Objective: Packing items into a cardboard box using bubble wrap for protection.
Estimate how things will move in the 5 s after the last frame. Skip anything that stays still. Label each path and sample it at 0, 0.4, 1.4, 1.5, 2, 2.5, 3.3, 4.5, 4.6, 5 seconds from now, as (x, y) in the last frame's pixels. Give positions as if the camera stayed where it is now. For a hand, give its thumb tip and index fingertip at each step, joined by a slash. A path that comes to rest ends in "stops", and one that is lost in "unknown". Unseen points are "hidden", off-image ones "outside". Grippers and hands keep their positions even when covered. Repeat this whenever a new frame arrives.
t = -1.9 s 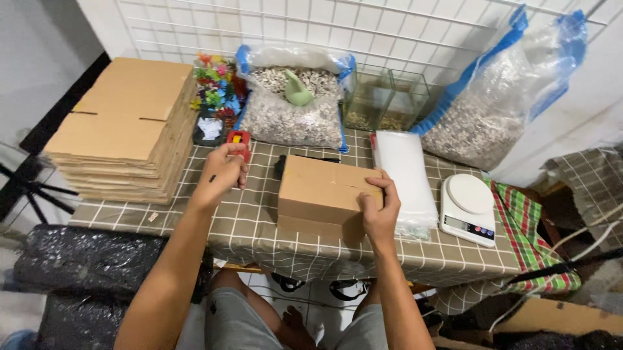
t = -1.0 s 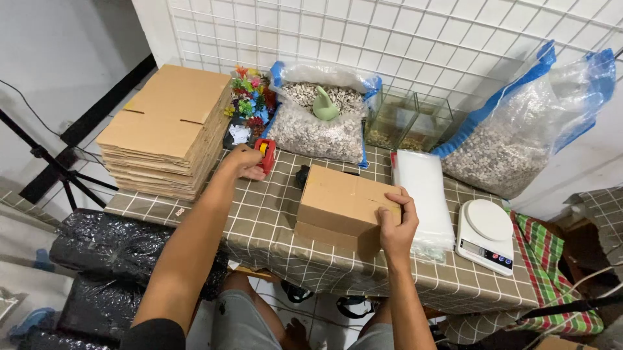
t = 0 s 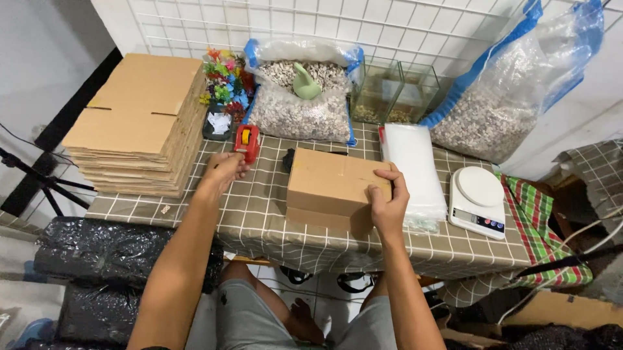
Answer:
left hand: (243, 157)/(243, 157) (243, 157)/(243, 155) (288, 160)/(296, 144) (290, 161)/(296, 146) (290, 161)/(296, 148) (294, 160)/(295, 149) (301, 163)/(300, 154) (295, 154)/(285, 148) (290, 147)/(281, 158) (297, 161)/(288, 172)

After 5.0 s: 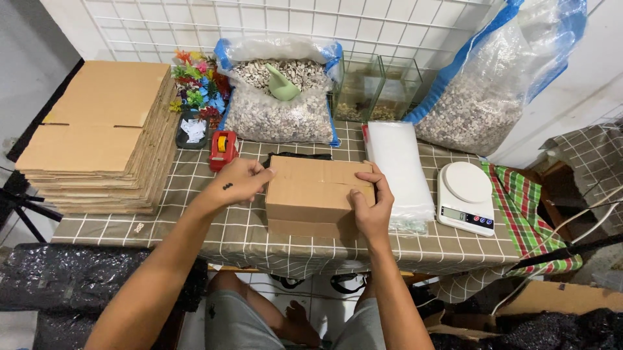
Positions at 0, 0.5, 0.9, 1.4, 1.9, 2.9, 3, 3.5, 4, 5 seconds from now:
left hand: (273, 171)/(265, 183) (272, 173)/(269, 183) (272, 170)/(270, 183) (270, 175)/(268, 200) (277, 172)/(264, 178) (276, 173)/(270, 183) (270, 167)/(269, 180) (271, 170)/(269, 193) (217, 146)/(215, 150) (220, 162)/(218, 164)

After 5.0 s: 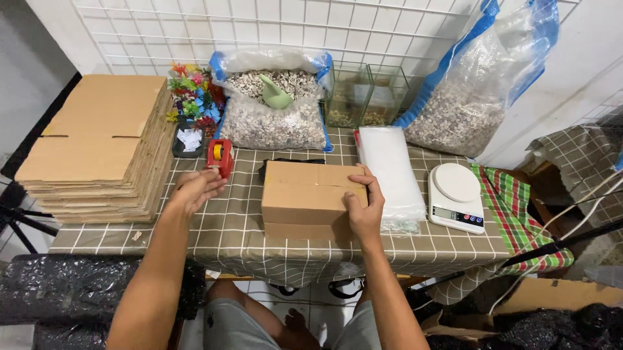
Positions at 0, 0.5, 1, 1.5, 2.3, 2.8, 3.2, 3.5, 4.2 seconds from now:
left hand: (216, 169)/(214, 171) (219, 173)/(219, 171) (351, 180)/(361, 153) (350, 184)/(359, 159) (351, 184)/(359, 167) (356, 183)/(360, 171) (353, 179)/(360, 171) (350, 181)/(360, 170) (351, 182)/(362, 176)
right hand: (348, 194)/(351, 180) (348, 195)/(351, 180) (361, 190)/(354, 179) (359, 179)/(358, 176) (369, 181)/(370, 185) (366, 184)/(369, 191) (371, 178)/(373, 184) (367, 184)/(369, 190) (366, 184)/(368, 190)

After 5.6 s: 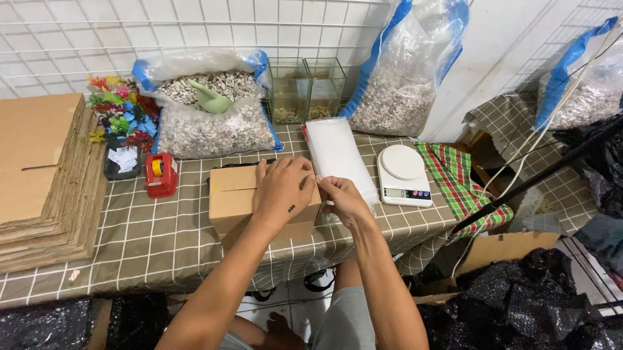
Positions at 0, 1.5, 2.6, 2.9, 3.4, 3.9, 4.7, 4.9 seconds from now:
small cardboard box: (263, 201) (267, 198) (261, 184) (254, 187) (259, 217) stops
black plastic-wrapped bundle: (241, 165) (241, 165) (241, 165) (241, 165) (241, 165) (248, 173) (246, 153) (236, 133)
left hand: (311, 176)/(310, 171) (198, 181)/(190, 162) (200, 197)/(192, 178) (203, 218)/(176, 185) (176, 191)/(173, 171) (244, 191)/(255, 162) (243, 160)/(239, 157) (233, 140)/(227, 138)
right hand: (314, 180)/(316, 190) (312, 176)/(316, 176) (344, 179)/(318, 170) (344, 185)/(326, 166) (300, 216)/(316, 180) (316, 222)/(313, 198) (318, 219)/(313, 193) (317, 216)/(313, 192)

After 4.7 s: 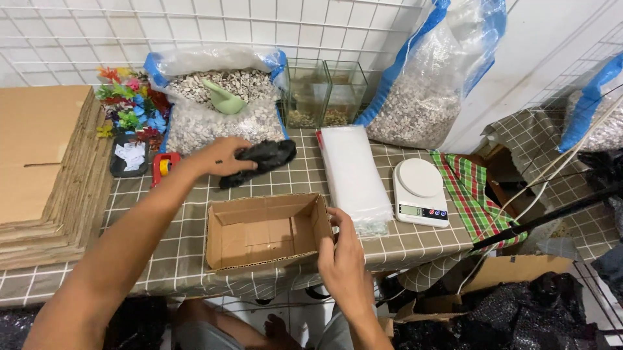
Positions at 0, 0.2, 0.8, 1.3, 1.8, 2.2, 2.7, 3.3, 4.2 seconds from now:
black plastic-wrapped bundle: (259, 161) (251, 145) (275, 232) (281, 236) (257, 255) stops
small red and blue artificial plant: (150, 137) (150, 137) (150, 137) (150, 137) (149, 134) (149, 132) (143, 130) (287, 229) (289, 222)
left hand: (255, 166)/(251, 162) (246, 148)/(241, 145) (268, 230)/(267, 213) (263, 248)/(256, 236) (149, 131)/(153, 124) (156, 137)/(139, 130) (117, 113)/(120, 114) (274, 229)/(256, 234) (263, 232)/(265, 240)
right hand: (332, 240)/(328, 211) (331, 237)/(327, 210) (328, 239)/(327, 210) (328, 238)/(327, 209) (319, 252)/(301, 248) (315, 268)/(301, 254) (311, 266)/(310, 228) (315, 262)/(320, 220) (315, 262)/(316, 221)

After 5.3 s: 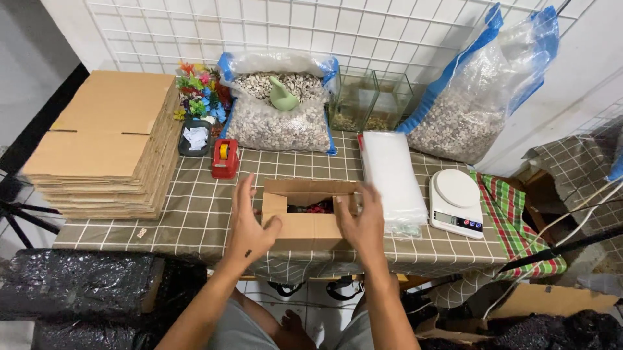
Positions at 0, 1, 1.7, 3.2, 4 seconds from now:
small cardboard box: (309, 214) (306, 187) stops
left hand: (276, 219)/(252, 175) (267, 175)/(275, 157) (238, 167)/(245, 151) (222, 176)/(221, 169) (253, 172)/(267, 150)
right hand: (335, 200)/(354, 187) (345, 179)/(341, 175) (338, 181)/(334, 175) stops

